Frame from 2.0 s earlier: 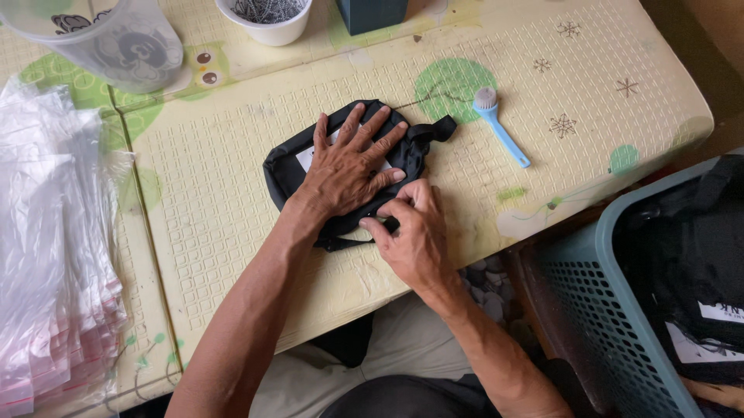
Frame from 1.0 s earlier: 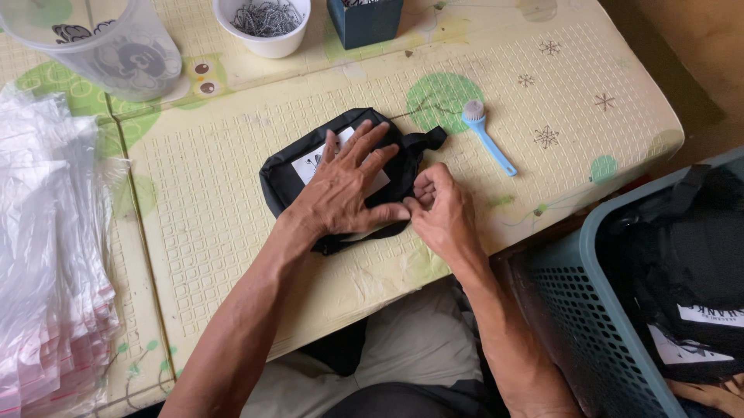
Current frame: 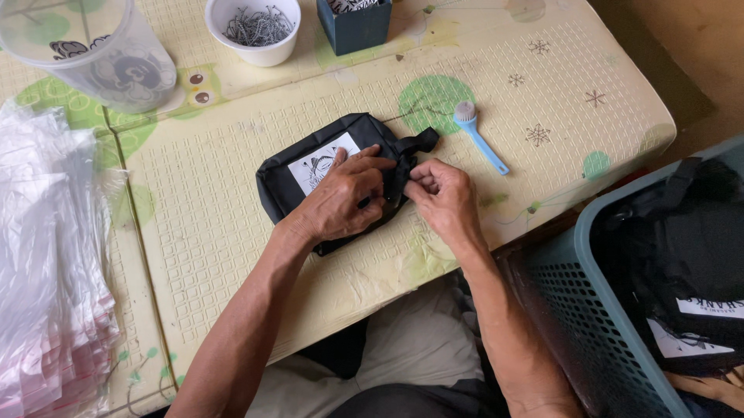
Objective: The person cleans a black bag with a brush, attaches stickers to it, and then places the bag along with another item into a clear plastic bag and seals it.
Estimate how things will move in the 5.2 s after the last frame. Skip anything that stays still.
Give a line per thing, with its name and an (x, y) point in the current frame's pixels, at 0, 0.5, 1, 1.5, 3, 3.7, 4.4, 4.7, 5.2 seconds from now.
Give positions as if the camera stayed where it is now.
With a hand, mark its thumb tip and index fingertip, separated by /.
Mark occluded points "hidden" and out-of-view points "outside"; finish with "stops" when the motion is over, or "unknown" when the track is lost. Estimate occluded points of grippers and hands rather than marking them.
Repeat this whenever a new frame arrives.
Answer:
right hand: (409, 187)/(410, 180) (420, 177)/(421, 177) (401, 201)/(413, 193) (419, 189)/(419, 186) (395, 208)/(411, 191) (404, 200)/(409, 200) (396, 205)/(405, 201) (403, 203)/(410, 206) (418, 183)/(425, 180)

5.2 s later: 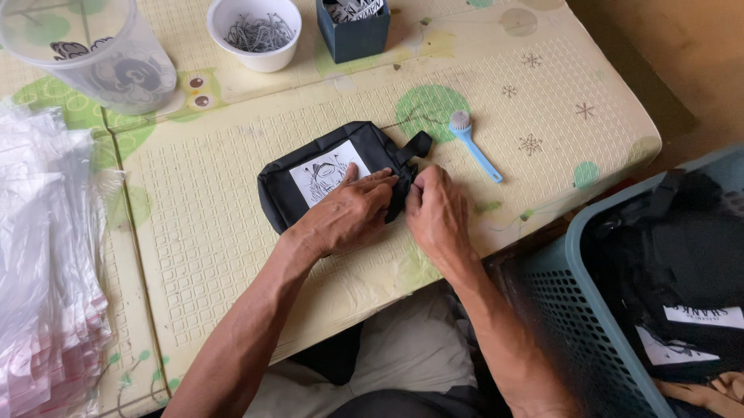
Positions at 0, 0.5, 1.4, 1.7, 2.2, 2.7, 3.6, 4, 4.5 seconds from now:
black pouch with white Shanks label: (335, 182) (335, 189) (333, 188) (328, 187) (318, 186) (318, 186) stops
small metal ball chain: hidden hidden hidden hidden hidden (269, 8) (277, 128) (282, 148) (293, 163)
left hand: (383, 218)/(384, 210) (379, 227)/(346, 146) (370, 227)/(340, 146) (359, 225)/(332, 144) (342, 225)/(321, 140) (342, 225)/(325, 139) (293, 145)/(282, 135) (293, 147)/(278, 132) (279, 144)/(265, 137)
right hand: (413, 190)/(421, 187) (368, 177)/(368, 147) (344, 179)/(367, 142) (352, 161)/(356, 137) (266, 19)/(265, 15) outside (277, 125)/(277, 120) (280, 144)/(277, 139) (289, 149)/(283, 145)

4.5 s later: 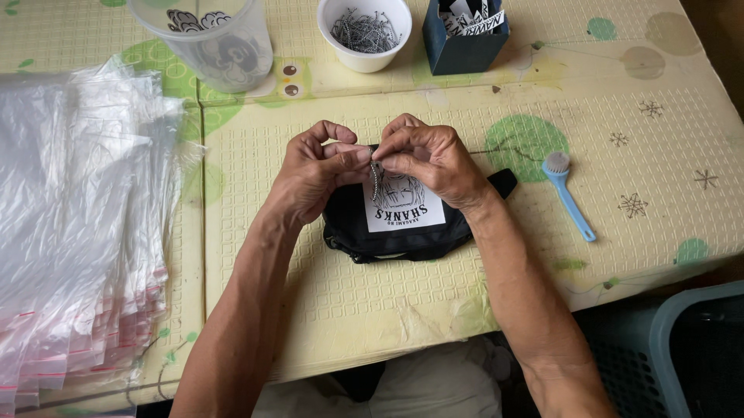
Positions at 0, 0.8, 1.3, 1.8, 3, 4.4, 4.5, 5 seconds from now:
small metal ball chain: (377, 176) (376, 170) (382, 171) (370, 151) (368, 151) hidden hidden (482, 252)
left hand: (366, 154)/(351, 142) (365, 143)/(344, 129) (368, 144)/(344, 129) (370, 143)/(347, 133) (367, 144)/(340, 136) (454, 227)/(451, 212) (452, 226)/(450, 214) (457, 234)/(462, 236)
right hand: (379, 163)/(374, 158) (373, 155)/(374, 156) (374, 157)/(374, 159) (370, 155)/(371, 139) (376, 145)/(373, 152) (481, 255)/(476, 262) (481, 261)/(474, 268) (491, 256)/(489, 260)

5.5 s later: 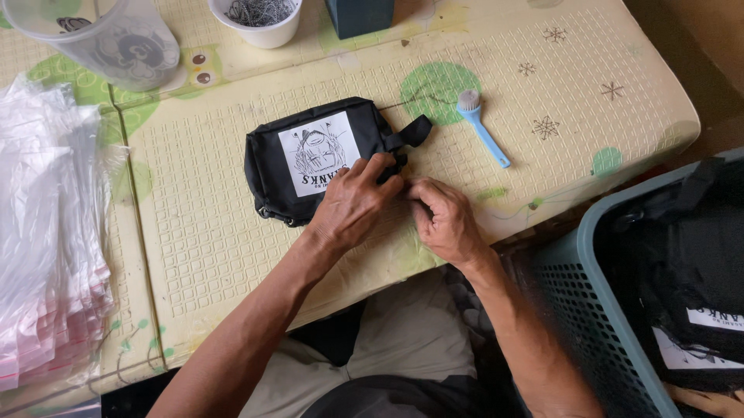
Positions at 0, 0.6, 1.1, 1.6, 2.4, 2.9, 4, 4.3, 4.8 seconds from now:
small metal ball chain: (397, 192) (399, 193) (393, 175) (392, 176) (393, 182) (393, 186) (392, 185) (392, 183) (395, 177)
left hand: (388, 186)/(397, 184) (377, 174)/(381, 179) (385, 170)/(383, 173) (385, 172)/(382, 172) (387, 178)/(384, 175) (381, 188)/(383, 178) (385, 181)/(380, 177) (382, 190)/(383, 176) (381, 187)/(385, 184)
right hand: (410, 198)/(405, 200) (405, 190)/(404, 194) (401, 170)/(401, 174) (396, 170)/(394, 173) (396, 182)/(397, 184) (399, 189)/(399, 189) (396, 181)/(398, 183) stops

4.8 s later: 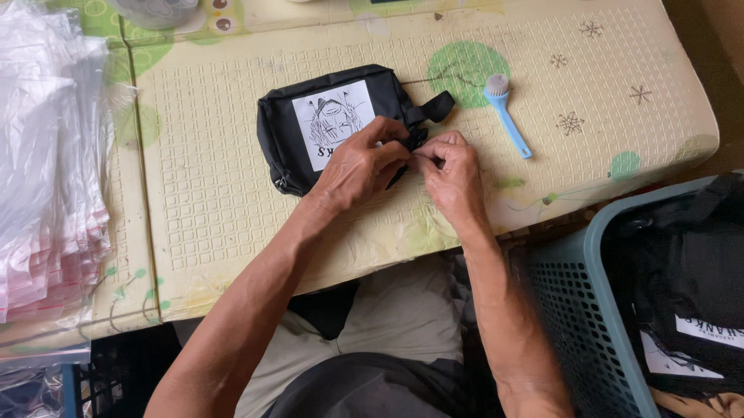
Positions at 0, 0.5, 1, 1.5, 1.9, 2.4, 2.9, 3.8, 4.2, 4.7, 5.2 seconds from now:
small metal ball chain: (413, 154) (411, 156) (412, 160) (411, 153) (398, 143) (396, 142) (398, 145) (388, 134) stops
left hand: (399, 163)/(404, 160) (398, 163)/(407, 158) (402, 157)/(403, 152) (398, 154)/(400, 145) (392, 145)/(393, 139) (395, 139)/(389, 115) (392, 136)/(383, 123) (384, 127)/(370, 117) (382, 131)/(370, 110) (381, 134)/(370, 114) (376, 131)/(364, 113)
right hand: (416, 157)/(412, 157) (415, 158)/(413, 157) (417, 162)/(417, 159) (415, 152)/(414, 147) (402, 145)/(403, 143) (399, 145)/(398, 147) (408, 149)/(413, 153) (389, 133)/(398, 154) (390, 134)/(399, 155) (388, 129)/(398, 144) (390, 133)/(399, 152)

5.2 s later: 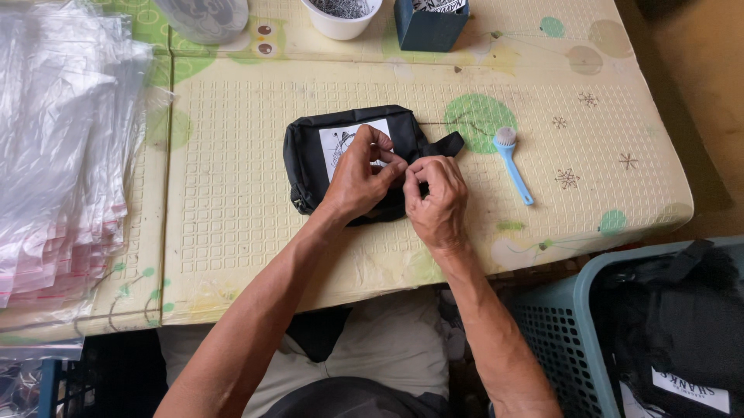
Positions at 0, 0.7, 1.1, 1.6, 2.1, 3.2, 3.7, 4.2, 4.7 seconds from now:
black pouch with white Shanks label: (357, 163) (357, 161) (356, 160) (355, 159) (357, 160) (343, 167) stops
small metal ball chain: (407, 167) (408, 169) (406, 167) (406, 168) (408, 167) (388, 169) (387, 170) (390, 173) (397, 172)
left hand: (397, 163)/(387, 146) (402, 167)/(390, 144) (402, 166)/(388, 146) (399, 156)/(386, 144) (402, 166)/(399, 156) outside unknown
right hand: (411, 167)/(417, 185) (414, 167)/(420, 185) (411, 167)/(419, 182) (413, 167)/(421, 183) (412, 168)/(419, 184) (395, 170)/(402, 185) (392, 168)/(399, 186) (395, 170)/(403, 188) (401, 173)/(408, 188)

